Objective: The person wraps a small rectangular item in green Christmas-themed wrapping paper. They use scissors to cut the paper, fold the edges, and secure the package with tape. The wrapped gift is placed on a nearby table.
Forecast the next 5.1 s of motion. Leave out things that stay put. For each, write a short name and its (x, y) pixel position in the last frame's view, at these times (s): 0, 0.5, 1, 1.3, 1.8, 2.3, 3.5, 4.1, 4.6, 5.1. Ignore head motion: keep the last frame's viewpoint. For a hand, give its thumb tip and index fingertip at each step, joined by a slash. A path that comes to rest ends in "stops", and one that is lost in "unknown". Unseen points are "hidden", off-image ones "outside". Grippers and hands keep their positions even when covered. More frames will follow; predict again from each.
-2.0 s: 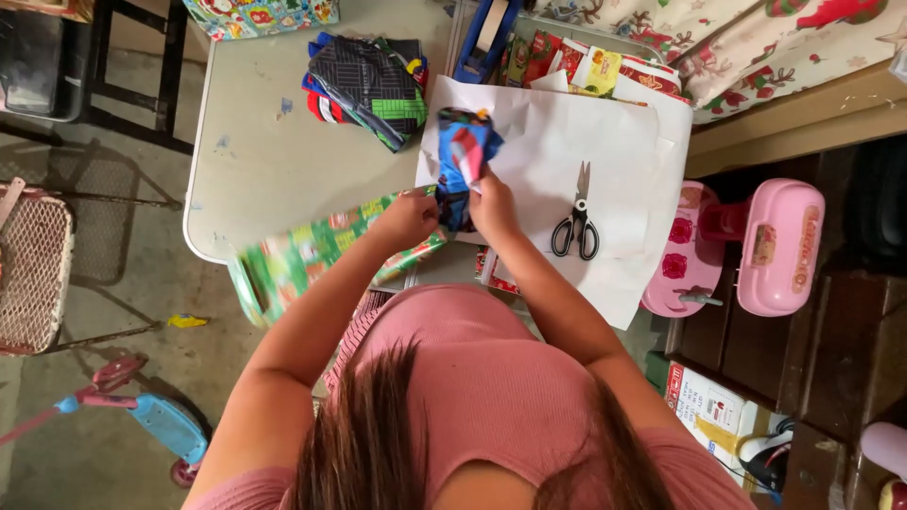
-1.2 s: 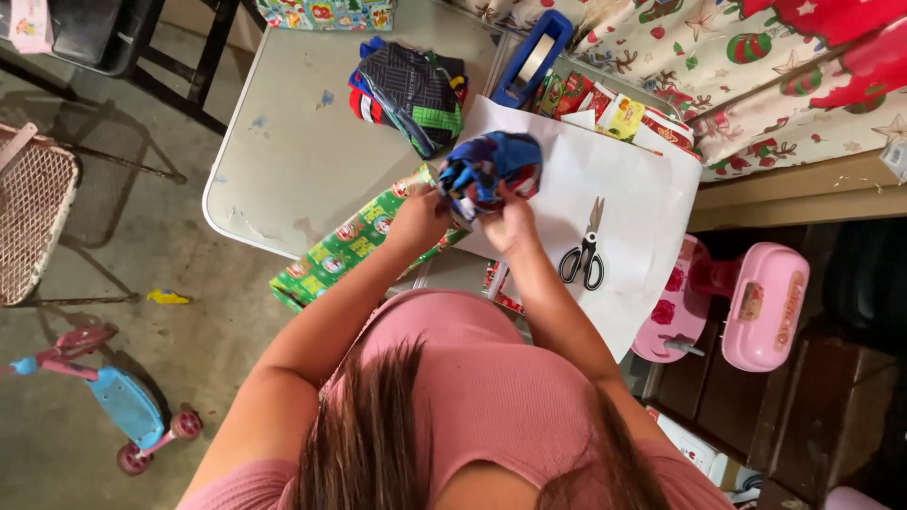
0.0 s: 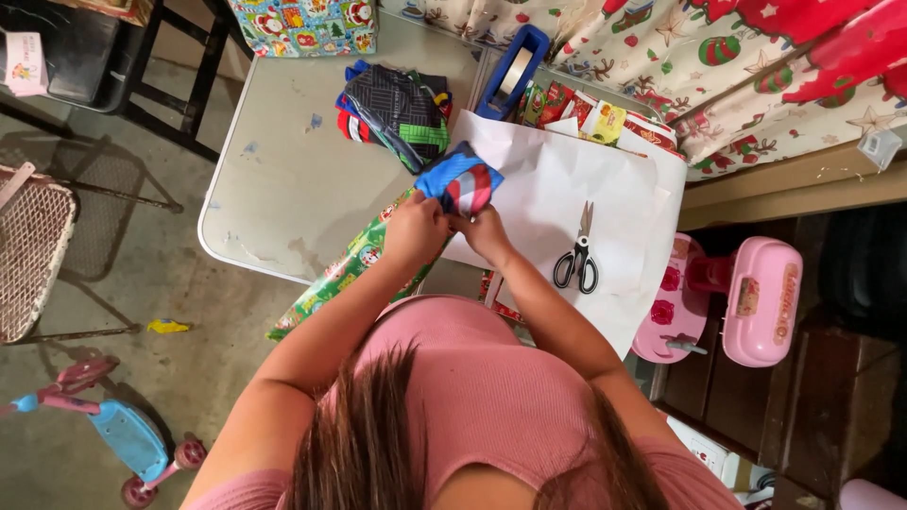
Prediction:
green Christmas wrapping paper package: (351, 266) (361, 235) (283, 228) (187, 271) (187, 207) (165, 218) (158, 128) (250, 139) (224, 128) (233, 128)
blue cartoon-print garment: (459, 183) (439, 156) (344, 134) (315, 198) (268, 183) (249, 170) hidden hidden hidden hidden
left hand: (441, 219)/(435, 219) (376, 194)/(376, 153) (296, 185)/(295, 172) (247, 224)/(261, 218) (193, 215)/(201, 204) (186, 232)/(198, 222) (122, 72)/(119, 105) (176, 100)/(213, 121) (158, 77)/(151, 92) (154, 146)/outside
right hand: (449, 219)/(454, 206) (431, 197)/(433, 191) (365, 181)/(360, 177) (329, 221)/(339, 217) (275, 219)/(304, 199) (264, 207)/(289, 202) (282, 126)/(262, 86) (316, 114)/(324, 110) (311, 106)/(316, 104) (306, 117)/(305, 91)

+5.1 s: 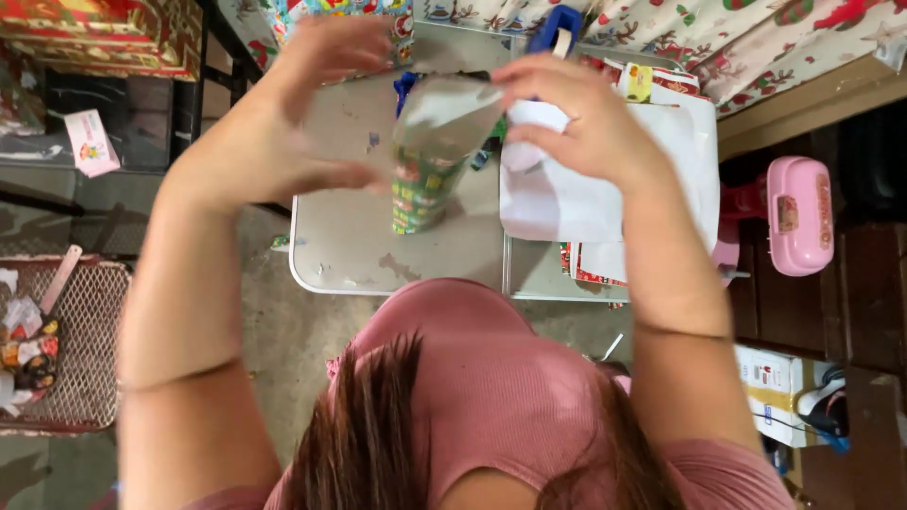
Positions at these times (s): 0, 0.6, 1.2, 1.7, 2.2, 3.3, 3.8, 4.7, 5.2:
green Christmas wrapping paper package: (432, 156) (437, 153) (412, 120) (419, 145) (440, 136) (396, 227) (396, 221) (375, 231) (363, 225)
left hand: (385, 187)/(385, 31) (431, 206)/(418, 197) (407, 197)/(396, 206) (456, 223)/(455, 195) (412, 185)/(408, 170) (372, 276)/(384, 248) (389, 273)/(407, 253) (373, 325)/(370, 329) (377, 315)/(346, 334)
right hand: (504, 131)/(502, 107) (442, 186)/(441, 170) (442, 173)/(444, 157) (424, 173)/(432, 167) (468, 182)/(472, 181) (445, 255)/(418, 243) (447, 266)/(425, 259) (619, 230)/(635, 222) (630, 226)/(652, 216)

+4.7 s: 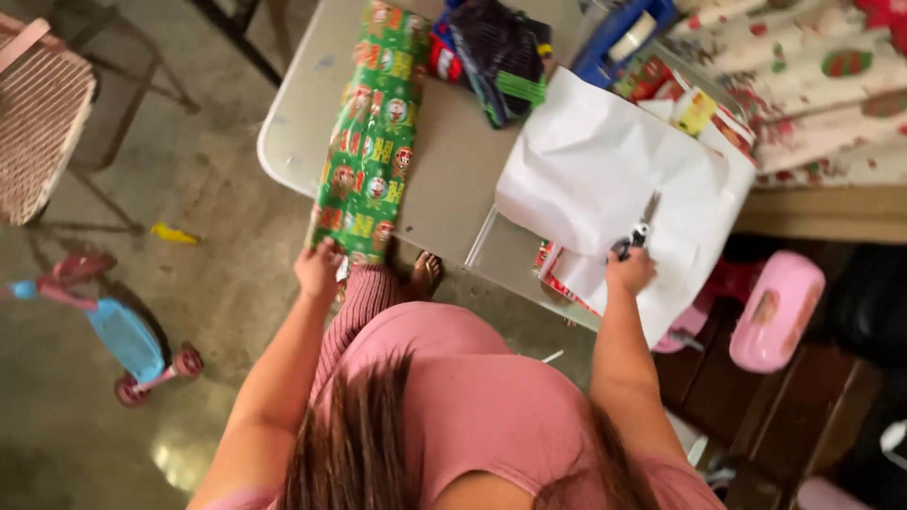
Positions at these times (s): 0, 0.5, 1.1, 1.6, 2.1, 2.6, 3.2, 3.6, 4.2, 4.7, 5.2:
green Christmas wrapping paper package: (371, 137) (362, 124) (356, 124) (354, 128) (356, 127) (357, 129) (359, 130) (358, 128) (374, 100) (388, 102) (414, 118)
black-handled scissors: (639, 232) (640, 236) (470, 231) (387, 208) (386, 208) (389, 212) (369, 204) (360, 192) (464, 181) (623, 220) (627, 224)
small green wrapping paper offcut: hidden hidden hidden hidden hidden hidden hidden hidden (429, 201) (587, 199) (603, 202)
left hand: (331, 232)/(326, 235) (337, 223)/(298, 229) (338, 228)/(309, 207) (331, 231)/(304, 208) (332, 232)/(306, 209) (335, 235)/(308, 212) (335, 240)/(306, 213) (334, 241)/(304, 212) (419, 236)/(416, 201) (349, 176)/(359, 140) (382, 158)/(373, 145)
right hand: (613, 248)/(631, 247) (624, 248)/(650, 247) (485, 239)/(465, 235) (396, 210)/(397, 214) (392, 213)/(394, 216) (386, 215)/(387, 220) (351, 200)/(363, 210) (343, 191)/(353, 198) (438, 200)/(451, 176) (610, 215)/(627, 219) (528, 192)/(529, 185)

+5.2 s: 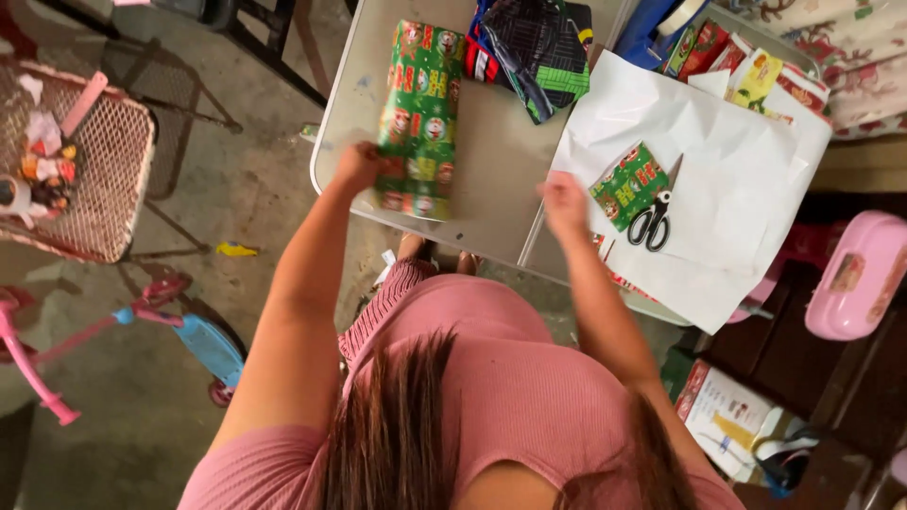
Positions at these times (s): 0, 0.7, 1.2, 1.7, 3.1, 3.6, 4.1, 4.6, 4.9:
green Christmas wrapping paper package: (421, 120) (456, 135) (440, 145) (444, 163) (434, 157) (441, 180) (445, 173) stops
black-handled scissors: (659, 207) (659, 207) (651, 205) (653, 205) (507, 279) (497, 285) (493, 271) (500, 271) (500, 268)
left hand: (394, 164)/(384, 151) (458, 163)/(472, 153) (474, 179)/(476, 165) (481, 158)/(472, 144) (498, 197)/(511, 133) (487, 189)/(497, 164) (506, 166)/(501, 160) stops
right hand: (547, 184)/(547, 176) (572, 193)/(574, 189) (623, 220)/(639, 223) (640, 224)/(657, 223) (494, 272)/(490, 284) (481, 286)/(486, 280) (479, 271)/(480, 266) (488, 263)/(484, 275) (492, 257)/(482, 281)

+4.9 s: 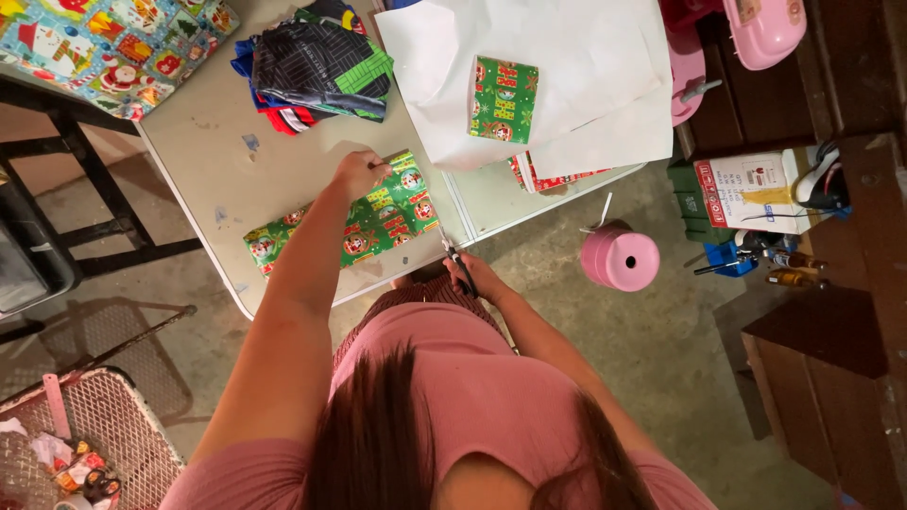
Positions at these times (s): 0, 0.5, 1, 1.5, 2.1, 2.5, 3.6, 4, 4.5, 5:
black-handled scissors: (453, 256) (452, 255) (453, 253) (454, 253) (455, 252) (449, 241) (447, 227) (443, 218) (440, 205) (484, 136)
left hand: (395, 168)/(390, 170) (394, 169)/(389, 169) (396, 167)/(392, 167) (401, 183)/(391, 171) (396, 196)/(381, 172) (396, 194)/(385, 172) (397, 195)/(388, 173) (401, 198)/(389, 170) (398, 193)/(389, 169) (376, 162)/(357, 122)
right hand: (441, 253)/(451, 276) (438, 263)/(450, 279) (439, 258)/(459, 257) (441, 257)/(460, 258) (441, 261)/(459, 255) (436, 249)/(455, 243) (433, 238)/(448, 240) (430, 229)/(443, 231) (425, 214)/(437, 215) (482, 143)/(485, 129)

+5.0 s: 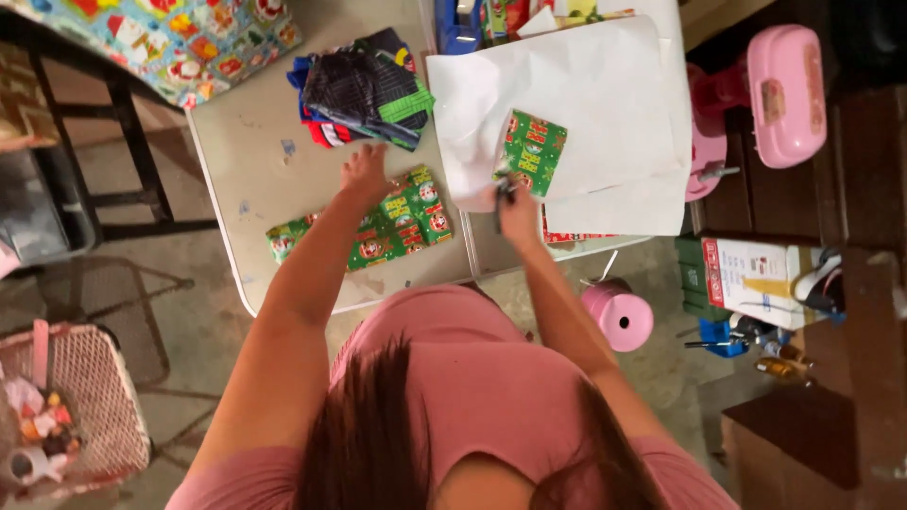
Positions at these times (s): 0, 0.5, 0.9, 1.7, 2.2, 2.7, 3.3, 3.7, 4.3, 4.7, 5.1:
green Christmas wrapping paper package: (366, 227) (352, 241) (337, 226) (339, 222) (334, 227) (334, 227) (331, 230) (332, 230) (337, 227) (335, 222) (338, 215)
black-handled scissors: (503, 184) (532, 172) stops
left hand: (397, 186)/(386, 146) (395, 268)/(406, 248) (320, 251)/(338, 231) (371, 310)/(369, 282) (365, 308)/(355, 281) (357, 308)/(358, 284) (363, 300)/(369, 280) (354, 304)/(354, 282) (354, 313)/(357, 310) (356, 299)/(353, 302) (350, 296)/(339, 297)
right hand: (500, 191)/(505, 178) (427, 192)/(421, 169) (398, 217)/(406, 215) (391, 245)/(403, 247) (399, 297)/(416, 292) (403, 295)/(411, 290) (541, 194)/(538, 180) (407, 274)/(375, 260) (400, 286)/(395, 281) (391, 271)/(402, 271) (404, 256)/(412, 256)

